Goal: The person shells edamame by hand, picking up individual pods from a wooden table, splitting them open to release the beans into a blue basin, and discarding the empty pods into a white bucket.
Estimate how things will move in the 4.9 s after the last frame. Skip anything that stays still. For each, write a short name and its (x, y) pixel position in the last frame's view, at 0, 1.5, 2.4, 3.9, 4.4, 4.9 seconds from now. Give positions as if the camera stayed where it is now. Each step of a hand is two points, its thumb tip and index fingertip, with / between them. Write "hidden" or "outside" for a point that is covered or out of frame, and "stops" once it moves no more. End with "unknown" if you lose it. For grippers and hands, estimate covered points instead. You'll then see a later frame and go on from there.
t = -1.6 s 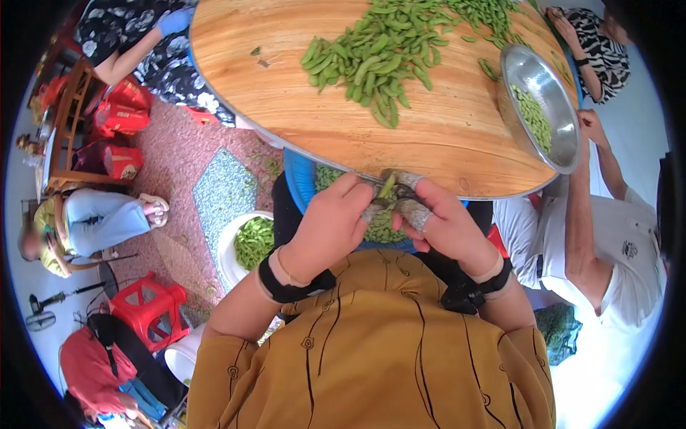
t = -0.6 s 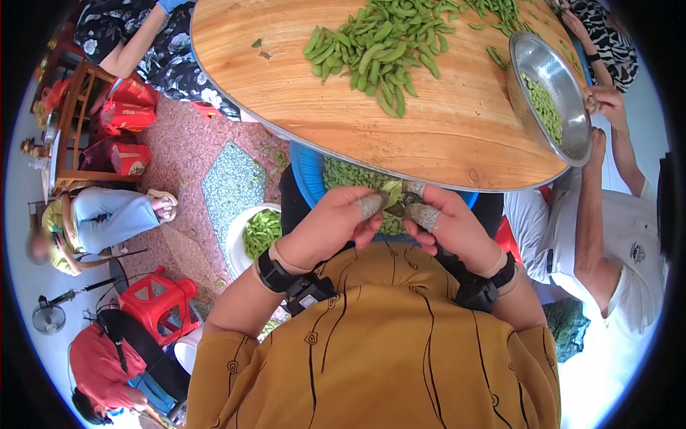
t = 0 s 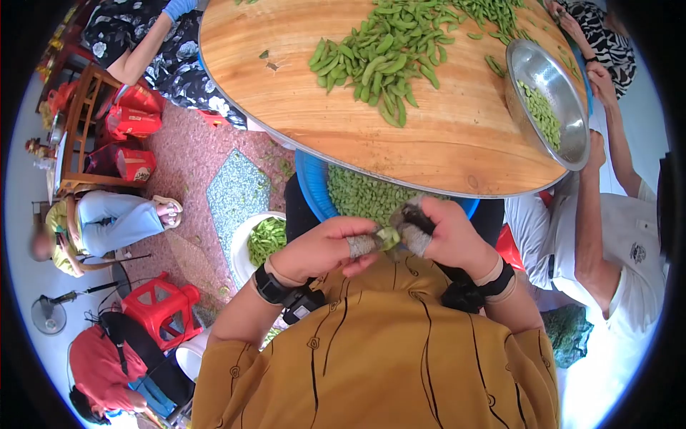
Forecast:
green edamame pod: (387, 237) (356, 227) hidden hidden hidden hidden
green edamame pod: (401, 113) (401, 113) (410, 110) (404, 194) (405, 198) (397, 207)
small black shelling tool: (417, 219) (407, 220) (428, 115) (424, 197) (422, 199) (416, 209)
left hand: (375, 244)/(378, 253) (349, 242)/(347, 246) (362, 219)/(367, 206) (385, 211)/(399, 203) (385, 208)/(389, 201) (377, 220)/(380, 213)
right hand: (402, 236)/(404, 221) (404, 228)/(413, 216) (419, 124)/(430, 113) (432, 222)/(408, 196) (424, 212)/(406, 205) (422, 227)/(400, 215)

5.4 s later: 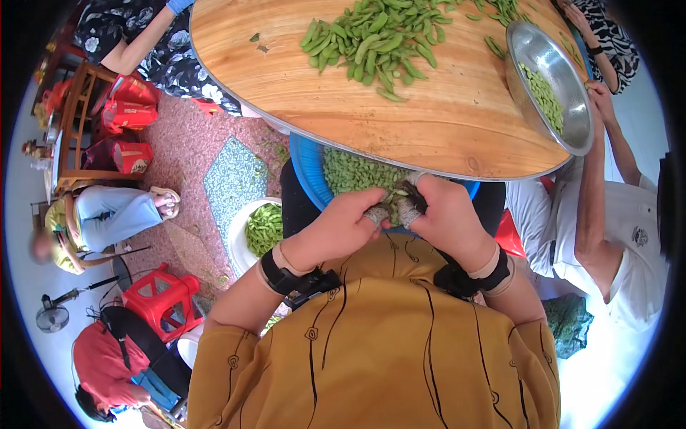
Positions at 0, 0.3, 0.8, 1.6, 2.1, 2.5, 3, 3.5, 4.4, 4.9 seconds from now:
green edamame pod: (391, 95) (391, 95) (391, 95) (385, 148) (392, 157) (399, 172) (395, 175) (392, 184) (392, 187) (391, 193)
small black shelling tool: (414, 196) (409, 201) (415, 201) (417, 163) (413, 171) (413, 174) (412, 172) (409, 180) (414, 184) (415, 187)
left hand: (379, 215)/(391, 217) (359, 207)/(370, 206) (371, 225)/(379, 224) (376, 163)/(393, 161) (377, 175)/(389, 177) (368, 184)/(379, 176) (375, 183)/(378, 181) (368, 197)/(369, 185) (376, 189)/(383, 198) (375, 189)/(388, 201)
right hand: (407, 211)/(413, 193) (413, 215)/(418, 202) (400, 219)/(402, 215) (399, 171)/(401, 154) (423, 197)/(396, 161) (416, 189)/(392, 173) (413, 189)/(393, 172) (408, 195)/(395, 193) (403, 199)/(396, 195) (400, 199)/(394, 197)

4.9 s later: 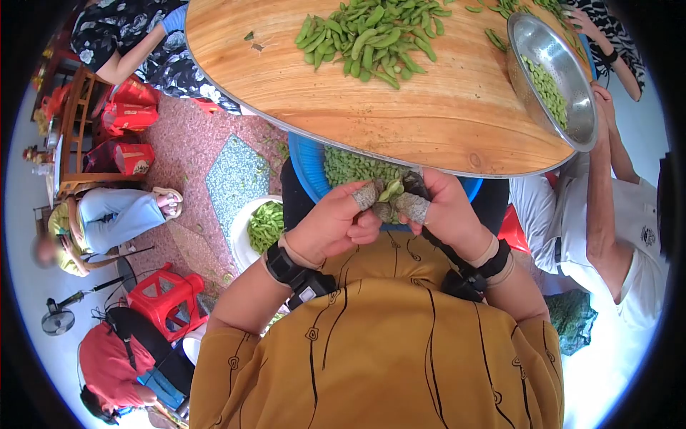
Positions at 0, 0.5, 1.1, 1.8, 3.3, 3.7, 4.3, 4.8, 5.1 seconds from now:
green edamame pod: (391, 192) (388, 196) (382, 205) hidden hidden hidden hidden hidden hidden
green edamame pod: (387, 79) (387, 79) (387, 79) (393, 74) (386, 177) (384, 179) (382, 189) (264, 209) hidden
small black shelling tool: (415, 186) (411, 192) (405, 197) (402, 80) (403, 177) (407, 185) (405, 185) (427, 75) (443, 74)
left hand: (374, 188)/(387, 201) (375, 205)/(378, 211) (371, 216)/(373, 211) (290, 212)/(285, 202) (375, 200)/(367, 185) (367, 190)/(377, 182) (361, 207)/(376, 197) (270, 232)/(272, 214) (311, 209)/(315, 189)
right hand: (400, 199)/(394, 196) (397, 209)/(394, 204) (395, 214)/(401, 204) (397, 88)/(409, 83) (402, 192)/(388, 188) (411, 199)/(392, 191) (401, 199)/(410, 181) (417, 86)/(429, 77) (429, 84)/(437, 83)

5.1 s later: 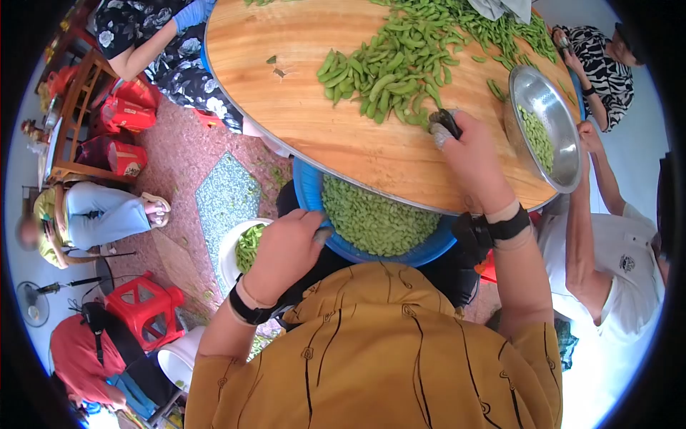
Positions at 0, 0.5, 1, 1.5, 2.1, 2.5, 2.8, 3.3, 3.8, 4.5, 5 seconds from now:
green edamame pod: (426, 120) (409, 177) (404, 191) (398, 213) (392, 232) (375, 222) hidden hidden hidden hidden hidden
small black shelling tool: (449, 123) (438, 158) (421, 201) (413, 217) (421, 220) (409, 218) (416, 226) (386, 235) (421, 233) (412, 242) (416, 242)
left hand: (318, 237)/(323, 219) (399, 201)/(405, 205) (389, 217)/(402, 207) (390, 234)/(398, 233) (372, 237)/(387, 239) (362, 255)/(385, 256) (331, 242)/(339, 233) (325, 233)/(325, 228) (364, 172)/(362, 157) (344, 182)/(342, 172) (333, 185)/(333, 176)
right hand: (436, 131)/(443, 130) (437, 182)/(426, 181) (425, 220)/(406, 199) (420, 227)/(397, 216) (411, 234)/(406, 214) (405, 234)/(413, 215) (413, 236)/(417, 220) (389, 245)/(390, 234) (417, 243)/(426, 236) (409, 250)/(418, 245) (419, 252)/(422, 245)

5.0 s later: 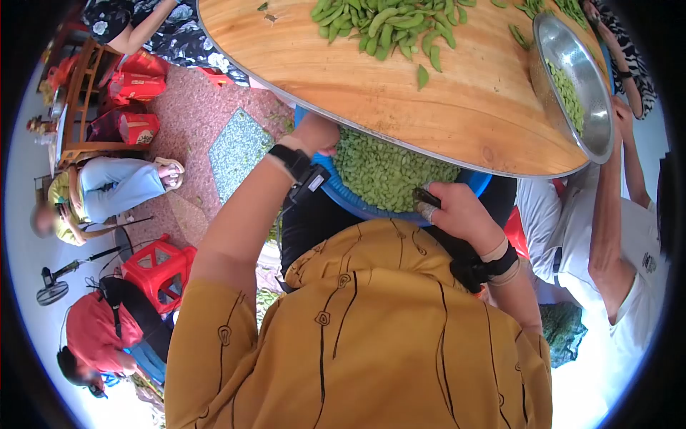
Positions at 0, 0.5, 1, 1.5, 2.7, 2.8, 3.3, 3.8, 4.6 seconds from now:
green edamame pod: hidden hidden (383, 178) (407, 203) (407, 197) (407, 197) (404, 178) (289, 203) hidden
short green edamame pod: (422, 77) (422, 77) (422, 77) (422, 77) (422, 77) (422, 77) (422, 77) (422, 77) (405, 140)
small black shelling tool: (428, 197) (441, 195) (432, 186) (436, 191) (433, 194) (430, 193) (447, 180) (451, 78) (445, 146)
left hand: (339, 133)/(340, 124) (358, 127)/(360, 106) (371, 175)/(375, 176) (376, 212)/(400, 212) (400, 206)/(407, 197) (403, 206)/(411, 200) (382, 176)/(395, 158) (290, 195)/(299, 180) (388, 159)/(409, 159)
right hand: (430, 210)/(434, 202) (439, 204)/(446, 198) (422, 201)/(431, 192) (423, 211)/(432, 195) (422, 206)/(434, 193) (422, 206)/(436, 194) (430, 191)/(439, 178) (436, 86)/(456, 86) (447, 167)/(434, 144)

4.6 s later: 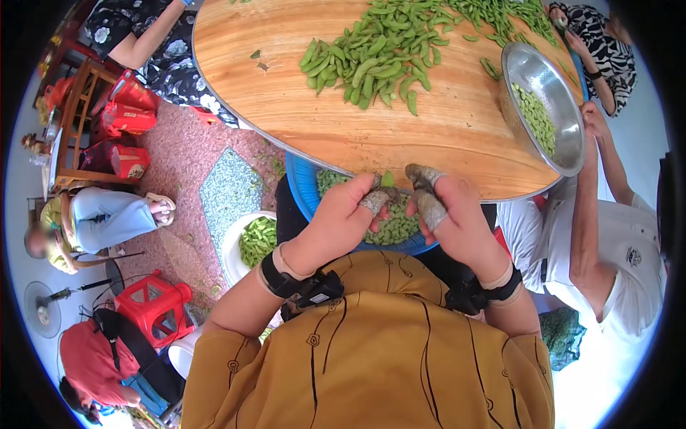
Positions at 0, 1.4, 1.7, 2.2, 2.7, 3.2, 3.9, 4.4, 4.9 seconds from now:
short green edamame pod: (387, 181) (389, 224) (367, 232) (278, 240) hidden hidden hidden hidden hidden
green edamame pod: (412, 103) (412, 103) (412, 103) (412, 103) (391, 159) (387, 178) (387, 201) (388, 205) (384, 219)
small black shelling tool: (422, 186) (414, 217) (374, 226) (421, 141) (420, 159) (410, 192) (407, 202) (405, 205) (409, 218)
left hand: (373, 201)/(391, 199) (375, 220)/(391, 228) (364, 224)/(372, 229) (284, 249)/(278, 244) (361, 192)/(367, 176) (363, 202)/(381, 197) (375, 207)/(385, 209) (369, 220)/(369, 213) (368, 213)/(382, 225)
right hand: (425, 204)/(412, 184) (398, 229)/(393, 214) (384, 239)/(391, 227) (412, 147)/(420, 140) (402, 174)/(407, 158) (418, 213)/(400, 180) (413, 215)/(392, 205) (407, 222)/(392, 216) (414, 236)/(390, 222)

